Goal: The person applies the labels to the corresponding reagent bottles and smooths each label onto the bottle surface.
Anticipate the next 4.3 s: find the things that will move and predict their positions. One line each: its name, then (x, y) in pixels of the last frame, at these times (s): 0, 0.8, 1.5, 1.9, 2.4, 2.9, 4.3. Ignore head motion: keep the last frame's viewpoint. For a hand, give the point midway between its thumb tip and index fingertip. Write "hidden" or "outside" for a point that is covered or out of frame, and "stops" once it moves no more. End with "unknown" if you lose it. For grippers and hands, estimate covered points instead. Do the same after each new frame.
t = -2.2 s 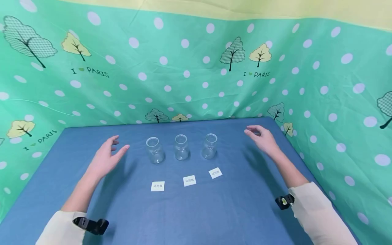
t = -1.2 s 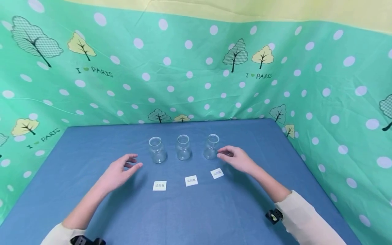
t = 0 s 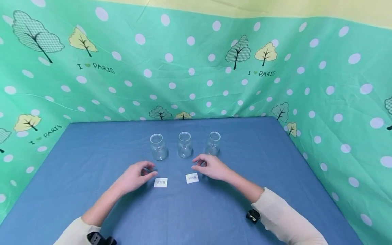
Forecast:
left hand: (153, 172) (154, 180) (152, 182) (152, 183) (153, 184) (152, 184) (152, 178)
right hand: (190, 167) (173, 177) (164, 181) (163, 183) (162, 184) (162, 184) (160, 177)

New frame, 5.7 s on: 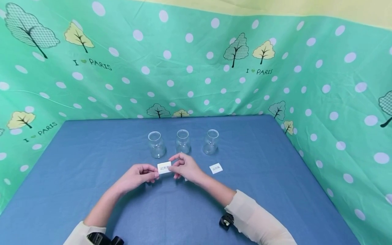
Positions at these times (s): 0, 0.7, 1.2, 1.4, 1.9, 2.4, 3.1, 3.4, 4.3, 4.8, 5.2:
white printed label: (164, 167) (169, 164) (173, 162) (175, 162) (179, 163) (182, 162) stops
left hand: (155, 176) (160, 171) (163, 170) (166, 169) (171, 170) (175, 171) (177, 169) (177, 169) stops
right hand: (165, 166) (172, 161) (177, 162) (176, 164) (177, 166) (177, 168) (178, 167) (178, 167) (179, 166) (182, 164) (183, 163)

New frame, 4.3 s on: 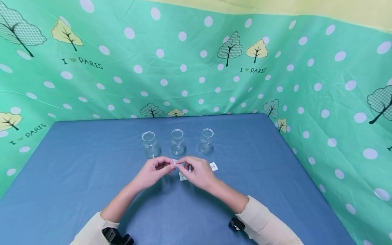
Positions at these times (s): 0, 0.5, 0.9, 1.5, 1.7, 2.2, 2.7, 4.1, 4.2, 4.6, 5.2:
white printed label: (176, 163) (177, 163) (177, 162) (178, 158) (178, 157) (183, 156) (185, 156) stops
glossy label backing paper: hidden hidden (174, 163) (174, 162) (173, 162) (172, 163) (166, 166) (152, 172) stops
left hand: (171, 168) (170, 168) (169, 168) (166, 169) (165, 169) (162, 171) (157, 173) (143, 178) stops
right hand: (174, 166) (177, 164) (178, 163) (179, 161) (181, 159) (184, 157) (187, 156) stops

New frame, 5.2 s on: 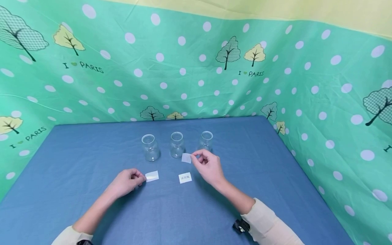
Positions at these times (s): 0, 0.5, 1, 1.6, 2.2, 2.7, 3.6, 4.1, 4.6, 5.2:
white printed label: (187, 158) (186, 158) (186, 158) (185, 158) (183, 159) (181, 160) (180, 161) stops
left hand: (141, 181) (144, 177) (152, 173) (164, 170) (170, 170) (173, 169) (173, 164) (171, 163) stops
right hand: (189, 158) (189, 158) (188, 158) (186, 159) (184, 159) (183, 162) (179, 167) (177, 169) (177, 170) (180, 167)

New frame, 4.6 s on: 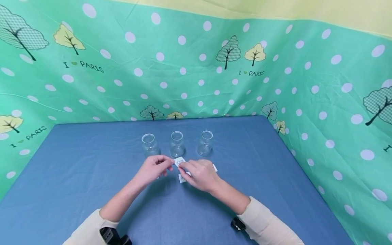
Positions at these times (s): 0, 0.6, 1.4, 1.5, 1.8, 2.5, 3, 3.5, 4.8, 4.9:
white printed label: (179, 161) (178, 162) (177, 162) (177, 163) (173, 162) (161, 161) (154, 157) (152, 157) stops
left hand: (171, 164) (169, 164) (167, 165) (167, 165) (165, 164) (152, 160) (145, 158) (143, 157) stops
right hand: (177, 169) (180, 167) (180, 160) (180, 161) (177, 163) (163, 162) (157, 158) (155, 157) (153, 154) (153, 154)

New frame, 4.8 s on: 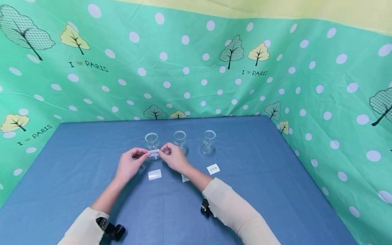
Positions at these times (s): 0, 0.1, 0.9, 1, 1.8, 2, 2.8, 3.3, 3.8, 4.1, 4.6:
left hand: (145, 154) (145, 154) (145, 153) (145, 153) (143, 150) (143, 150) (143, 148) (141, 155) (152, 163) (161, 167) (172, 171)
right hand: (156, 153) (156, 153) (156, 152) (156, 152) (156, 150) (156, 150) (156, 149) (157, 155) (170, 159) (176, 163) (188, 169)

